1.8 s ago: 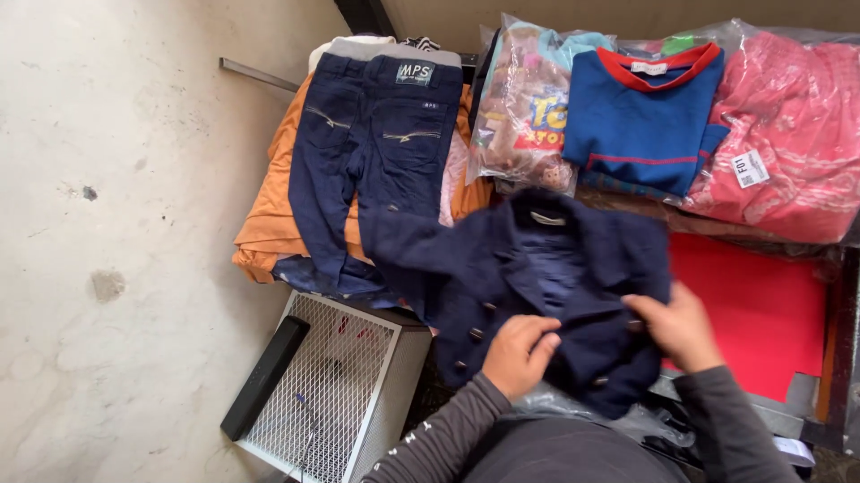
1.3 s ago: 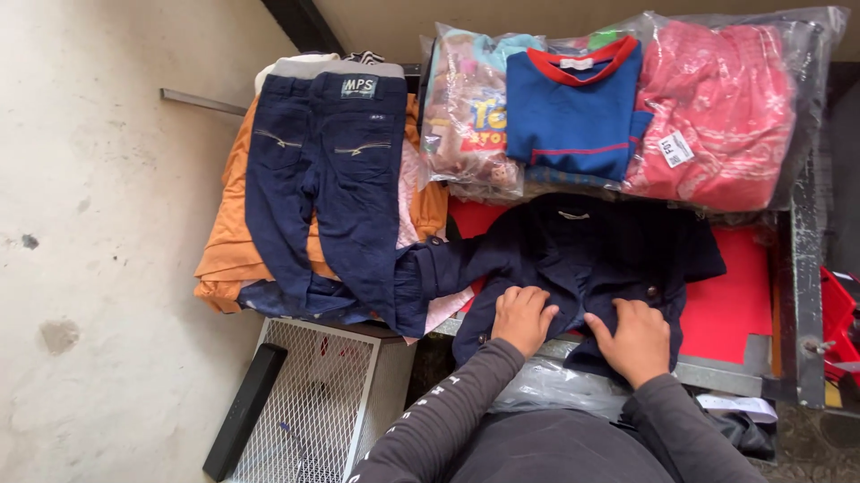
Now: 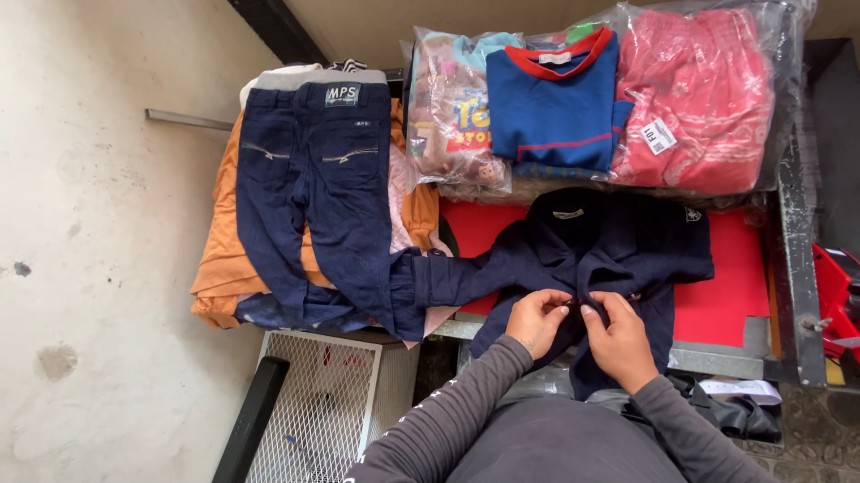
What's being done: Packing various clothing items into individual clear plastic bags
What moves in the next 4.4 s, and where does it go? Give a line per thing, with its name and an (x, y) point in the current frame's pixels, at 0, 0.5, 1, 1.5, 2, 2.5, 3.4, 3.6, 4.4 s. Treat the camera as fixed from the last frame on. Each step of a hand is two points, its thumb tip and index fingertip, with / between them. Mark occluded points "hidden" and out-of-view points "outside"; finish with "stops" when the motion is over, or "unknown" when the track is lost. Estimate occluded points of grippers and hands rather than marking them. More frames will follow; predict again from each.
left hand: (565, 309)/(569, 298) (575, 310)/(563, 296) (558, 315)/(557, 292) (554, 294)/(548, 280) (547, 331)/(549, 315) (563, 329)/(565, 318) (559, 323)/(558, 311) (567, 334)/(564, 310) (560, 330)/(560, 307)
right hand: (586, 309)/(587, 297) (575, 309)/(572, 299) (570, 314)/(570, 312) (603, 288)/(599, 286) (566, 335)/(572, 327) (590, 324)/(573, 318) (573, 330)/(576, 318) (576, 330)/(578, 324) (580, 323)/(579, 328)

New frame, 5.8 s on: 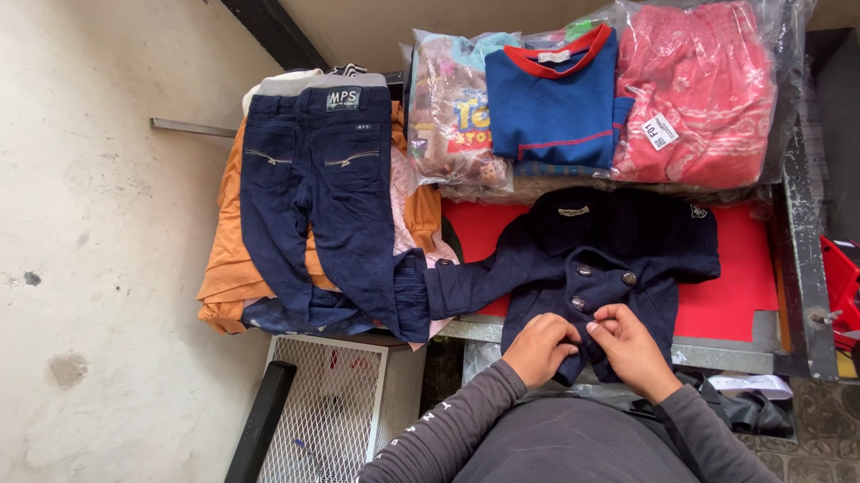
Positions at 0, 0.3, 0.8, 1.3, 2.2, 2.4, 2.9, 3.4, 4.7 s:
navy buttoned jacket: (597, 276) (598, 275) (601, 275) (599, 276) (597, 288) (613, 284) (582, 318) (580, 331) (580, 286)
left hand: (578, 348)/(575, 339) (577, 343)/(568, 344) (560, 330)/(561, 326) (567, 331)/(551, 325) (502, 244)/(490, 248) (478, 226)/(474, 232) (494, 220)/(549, 250) (526, 253)/(513, 238) (536, 329)/(520, 283)
right hand: (596, 328)/(599, 317) (597, 326)/(597, 314) (576, 342)/(579, 329) (579, 344)/(591, 328) (653, 285)/(665, 283) (699, 278)/(707, 273) (612, 379)/(609, 373) (618, 285)/(628, 271) (594, 283)/(615, 252)

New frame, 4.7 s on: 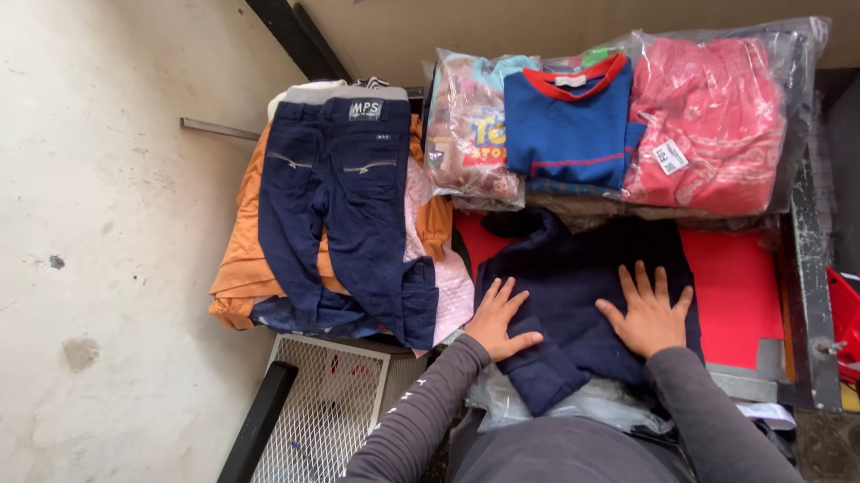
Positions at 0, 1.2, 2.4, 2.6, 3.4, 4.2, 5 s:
navy buttoned jacket: (585, 302) (594, 293) (584, 298) (587, 291) (607, 313) (617, 305) (598, 295)
left hand: (539, 341)/(525, 295) (508, 329)/(508, 323) (532, 320)/(526, 295) (561, 328)/(570, 302) (528, 259)/(537, 252) (585, 348)/(592, 310) (529, 292)/(519, 269)
right hand: (599, 300)/(620, 270) (674, 368)/(670, 355) (635, 311)/(660, 290) (612, 341)/(623, 315) (635, 263)/(637, 253) (688, 287)/(692, 269) (638, 314)/(708, 296)

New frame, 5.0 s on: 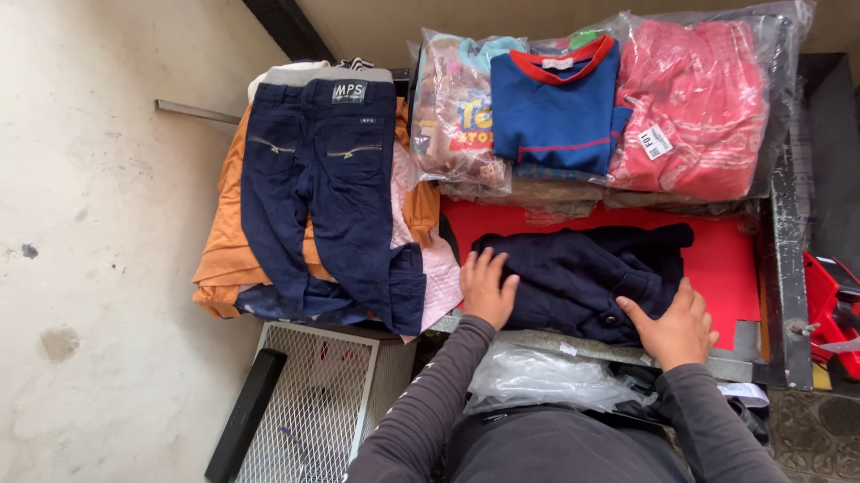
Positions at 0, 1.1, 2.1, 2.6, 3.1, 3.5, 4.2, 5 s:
navy buttoned jacket: (580, 282) (589, 251) stops
clear plastic bag with label: hidden hidden hidden (567, 299) (621, 274) (628, 272) (613, 262) (585, 288)
bunch of clear plastic bags: (551, 380) (559, 348) (542, 293) (554, 259) (455, 269) (548, 304) (554, 362) (528, 323)
left hand: (515, 278)/(505, 255) (525, 363)/(517, 306) (510, 307)/(511, 290) (521, 310)/(530, 295) (448, 281)/(448, 271) (482, 331)/(501, 316) (529, 387)/(531, 359) (524, 322)/(542, 327)
right hand: (621, 299)/(688, 281) (622, 297)/(618, 304) (581, 348)/(612, 295) (554, 337)/(575, 300) (735, 281)/(719, 282) (746, 277)/(713, 272) (705, 271)/(715, 261) (582, 274)/(600, 195)

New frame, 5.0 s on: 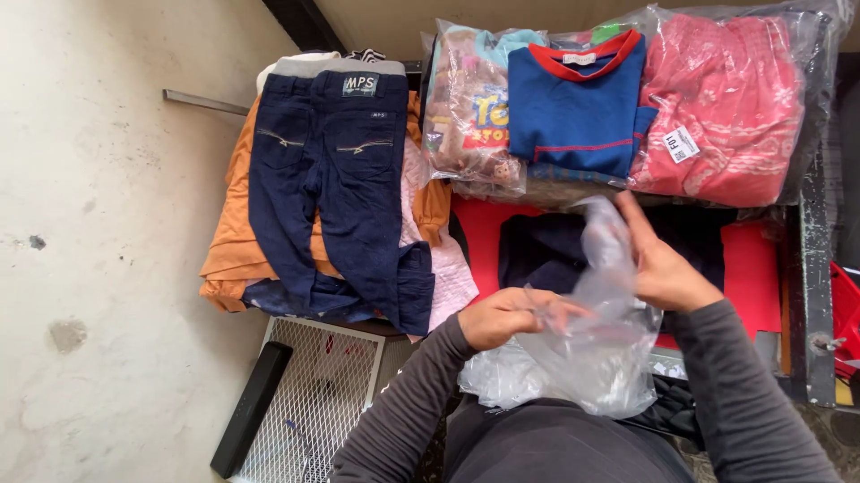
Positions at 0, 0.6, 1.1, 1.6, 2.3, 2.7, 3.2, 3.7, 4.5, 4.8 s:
navy buttoned jacket: (591, 258) (591, 258) (591, 258) (639, 259) (634, 241) (616, 240) (601, 254) (610, 279) (601, 254) (602, 265)
clear plastic bag with label: (605, 295) (574, 322) (538, 276) (525, 276) (500, 268) (506, 263) (492, 261) stops
left hand: (541, 331)/(560, 337) (464, 264)/(503, 279) (472, 296)/(425, 271) (526, 390)/(503, 323) (520, 344)/(479, 291) (522, 300)/(489, 288) (584, 297)/(581, 271) (519, 257)/(526, 256) (567, 270)/(554, 263) (567, 279)/(558, 259)
right hand: (601, 279)/(622, 197) (630, 344)/(624, 318) (683, 289)/(703, 278) (671, 278)/(729, 282) (663, 280)/(666, 255) (592, 280)/(586, 246) (618, 268)/(641, 241) (612, 315)/(651, 298) (613, 289)/(675, 268) (617, 295)/(629, 259)

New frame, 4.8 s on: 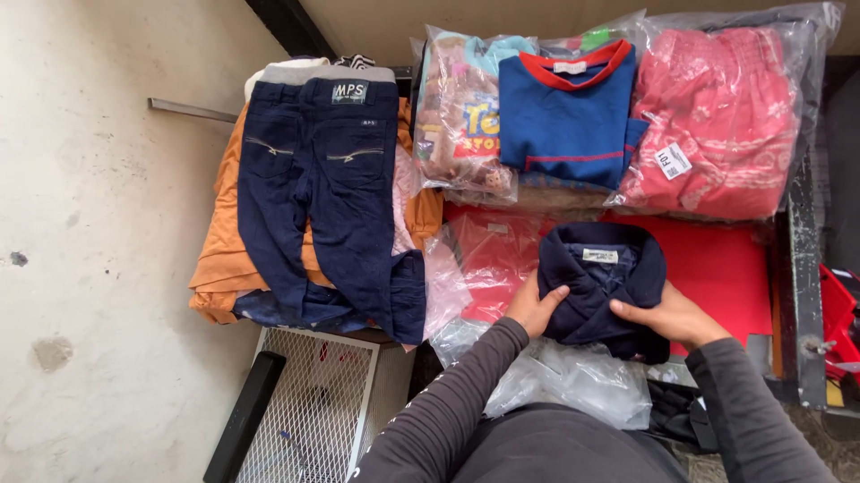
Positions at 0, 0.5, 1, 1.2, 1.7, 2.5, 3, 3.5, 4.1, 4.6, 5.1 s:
navy buttoned jacket: (602, 287) (598, 289) (613, 299) (608, 297) (618, 295) (674, 285) (697, 289) (702, 303) (691, 307) (731, 305) (699, 307)
clear plastic bag with label: (489, 268) (489, 268) (489, 268) (489, 268) (500, 275) (525, 271) (534, 280) (578, 289) (550, 284) (555, 292) (537, 288)
left hand: (564, 288)/(555, 267) (566, 285)/(545, 282) (609, 299)/(577, 283) (596, 281)/(576, 279) (510, 359)/(498, 328) (521, 289)/(516, 298) (553, 312)/(563, 315) (545, 307)/(545, 299) (430, 281)/(434, 274) (503, 294)/(481, 282) (527, 319)/(509, 305)
right hand: (614, 305)/(626, 268) (590, 292)/(659, 242) (617, 297)/(653, 262) (567, 315)/(592, 248) (561, 307)/(596, 255) (677, 291)/(704, 257) (697, 297)/(749, 252) (704, 309)/(721, 285) (697, 320)/(712, 283) (728, 314)/(757, 263) (700, 319)/(731, 255)

